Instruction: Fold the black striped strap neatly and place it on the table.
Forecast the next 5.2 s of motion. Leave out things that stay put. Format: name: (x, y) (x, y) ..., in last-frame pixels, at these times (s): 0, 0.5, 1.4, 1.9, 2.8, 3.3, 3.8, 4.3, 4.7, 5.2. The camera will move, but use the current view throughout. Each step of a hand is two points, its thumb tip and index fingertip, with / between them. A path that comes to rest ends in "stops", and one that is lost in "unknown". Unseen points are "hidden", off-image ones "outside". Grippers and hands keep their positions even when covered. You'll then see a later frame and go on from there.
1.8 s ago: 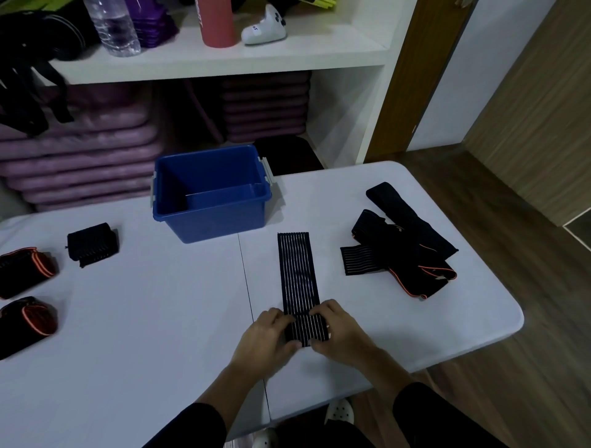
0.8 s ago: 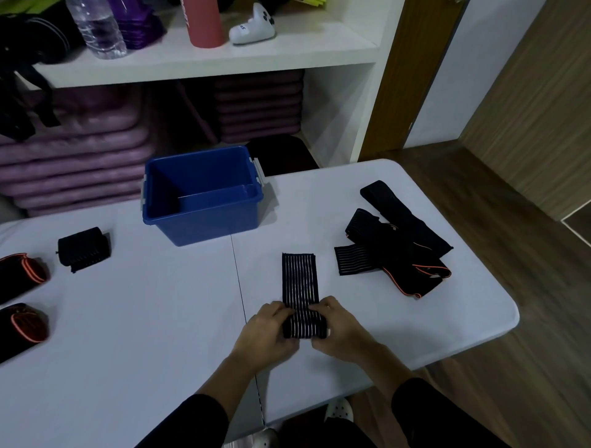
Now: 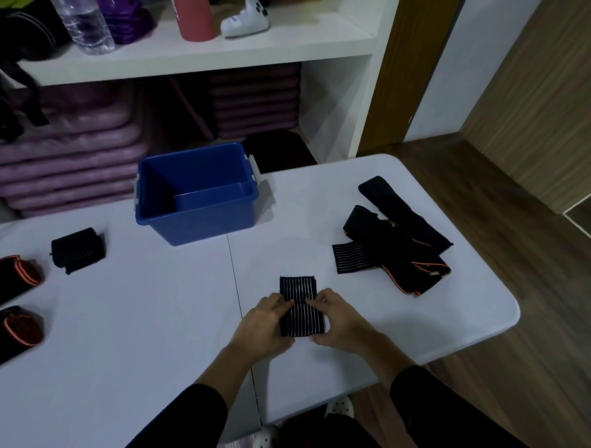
black striped strap: (301, 309) (296, 301) (256, 289) (127, 293) (105, 283) (105, 281) (87, 285) stops
left hand: (295, 338)/(293, 298) (287, 292)/(277, 286) (240, 290)/(237, 281) (92, 299)/(84, 289) (72, 283)/(51, 267) (71, 292)/(52, 272) (164, 294)/(170, 287) (313, 272)/(314, 265) (348, 258)/(328, 246) (344, 256)/(345, 252)
right hand: (309, 336)/(306, 298) (298, 292)/(307, 276) (262, 284)/(261, 264) (121, 281)/(124, 261) (91, 279)/(89, 254) (93, 278)/(100, 253) (213, 280)/(215, 269) (357, 268)/(357, 259) (387, 236)/(386, 227) (408, 221)/(409, 213)

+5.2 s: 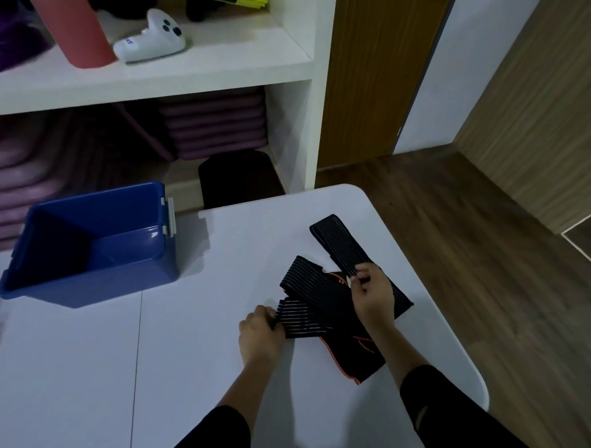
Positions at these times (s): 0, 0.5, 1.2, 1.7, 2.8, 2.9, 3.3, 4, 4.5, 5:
black striped strap: (312, 288) (308, 286) (305, 285) (298, 278) (255, 194) (254, 193) (262, 177) (235, 168) (221, 175) (175, 64)
left hand: (275, 324)/(276, 318) (263, 282)/(263, 270) (258, 287)/(259, 270) (266, 252)/(267, 232) (247, 38)/outside (244, 29)/outside outside outside (167, 26)/(178, 51) outside/(132, 4)
right hand: (355, 280)/(358, 268) (359, 265)/(346, 244) (363, 272)/(357, 261) (380, 205)/(374, 216) (275, 61)/(267, 42) (273, 52)/(262, 33) outside outside (217, 12)/(222, 9) outside

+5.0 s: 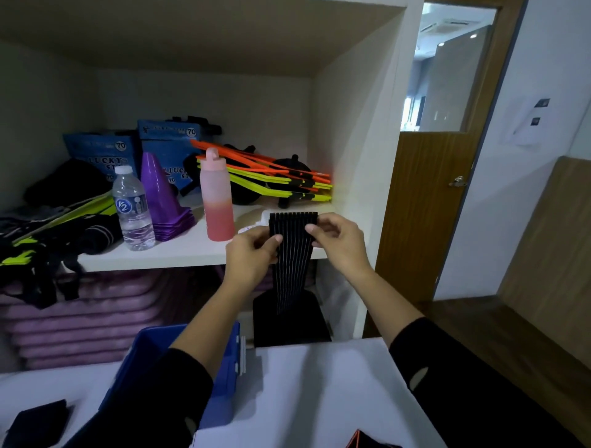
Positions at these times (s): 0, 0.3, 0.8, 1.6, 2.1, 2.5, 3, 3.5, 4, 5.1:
black striped strap: (292, 263) (281, 374) outside outside outside outside outside outside outside outside
left hand: (277, 236)/(281, 238) (270, 390)/(270, 399) outside outside (273, 400)/(266, 379) (273, 388)/(264, 367) outside outside outside outside
right hand: (308, 227)/(311, 224) (302, 381)/(304, 374) outside outside (291, 403)/(303, 388) (299, 398)/(303, 379) outside outside outside outside

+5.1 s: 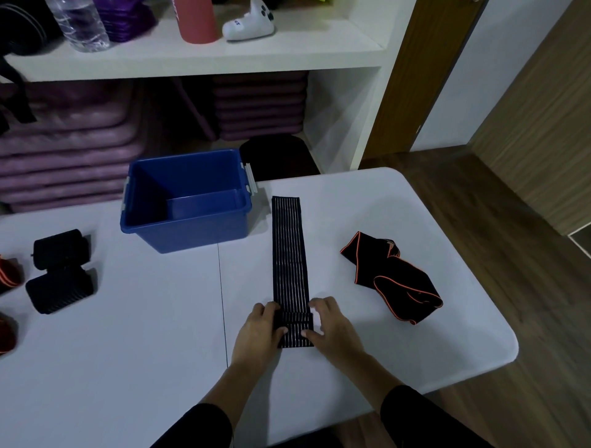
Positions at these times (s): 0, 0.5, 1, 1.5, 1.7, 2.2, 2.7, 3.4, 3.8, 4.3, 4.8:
black striped strap: (291, 272) (290, 270) (285, 271) (285, 274) (285, 274) (283, 273) (283, 266) (283, 275) (276, 276) (281, 280) (280, 280)
left hand: (282, 324)/(277, 306) (281, 345)/(283, 332) (279, 308)/(271, 302) (284, 331)/(280, 316) (282, 344)/(280, 317) (279, 309)/(268, 294) (282, 311)/(279, 297) (278, 319)/(278, 284) (272, 283)/(259, 279) (273, 291)/(261, 265) (274, 294)/(267, 281)
right hand: (304, 330)/(308, 308) (310, 337)/(307, 329) (300, 309)/(303, 307) (293, 327)/(293, 306) (300, 340)/(294, 308) (295, 304)/(298, 291) (298, 308)/(296, 295) (297, 315)/(292, 283) (291, 283)/(298, 282) (292, 297)/(281, 259) (286, 292)/(285, 278)

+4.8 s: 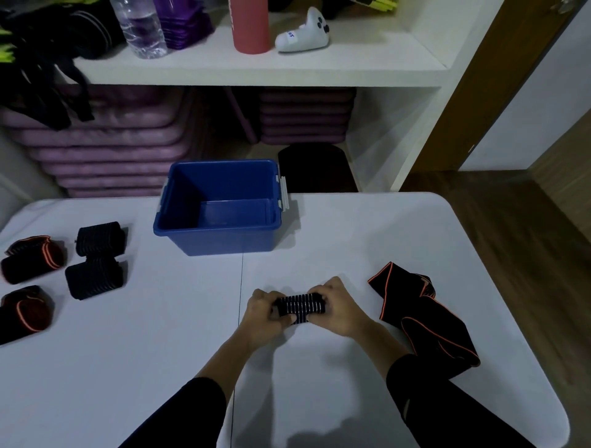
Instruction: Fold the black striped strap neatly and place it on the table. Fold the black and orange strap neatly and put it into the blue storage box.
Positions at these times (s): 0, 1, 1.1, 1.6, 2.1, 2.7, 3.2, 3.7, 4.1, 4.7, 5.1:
black striped strap: (300, 306) (166, 309) (149, 315) (140, 314) (130, 309) (101, 311) stops
black and orange strap: (425, 318) (425, 318) (425, 318) (425, 318) (425, 318) (425, 318) (427, 319) (427, 315) (427, 306) (434, 342) (440, 327)
left hand: (292, 318)/(286, 301) (116, 317)/(118, 300) (91, 325)/(95, 308) (71, 326)/(74, 319) (85, 330)/(85, 313) (305, 329)/(316, 329) (432, 363)/(428, 346) (455, 374)/(447, 347) (425, 320)/(435, 316) (443, 324)/(445, 328) (424, 262)/(452, 254)
right hand: (304, 319)/(306, 302) (148, 308)/(151, 291) (125, 313)/(128, 299) (95, 324)/(113, 309) (131, 321)/(139, 304) (379, 323)/(374, 318) (480, 336)/(474, 329) (487, 354)/(481, 344) (492, 333)/(486, 324) (482, 333)/(477, 320) (474, 313)/(466, 300)

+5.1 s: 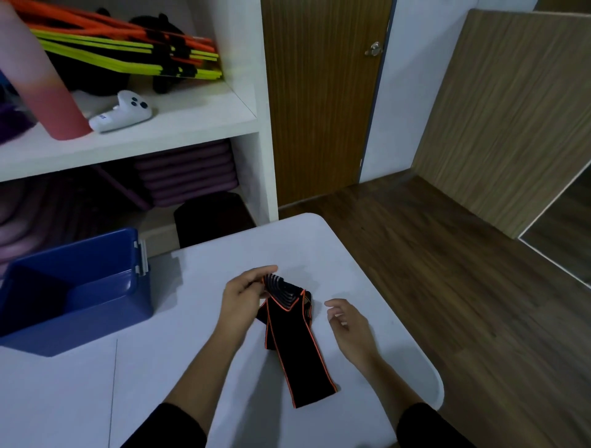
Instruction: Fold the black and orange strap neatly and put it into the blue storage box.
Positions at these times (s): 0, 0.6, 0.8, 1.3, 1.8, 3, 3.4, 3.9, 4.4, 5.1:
black and orange strap: (295, 340) (278, 341) (277, 336) (266, 279) (250, 233) (156, 265) (132, 280) (139, 279) (149, 277) (179, 297)
left hand: (260, 285)/(277, 271) (214, 275)/(221, 266) (206, 270)/(212, 261) (214, 222)/(220, 219) (206, 174)/(206, 167) outside/(0, 197) outside outside outside (35, 275)/(50, 263)
right hand: (333, 313)/(326, 304) (306, 298)/(304, 287) (311, 285)/(306, 277) (284, 206)/(275, 194) (228, 144)/(216, 130) (22, 174)/(18, 166) outside outside/(5, 214) outside (78, 265)/(86, 243)

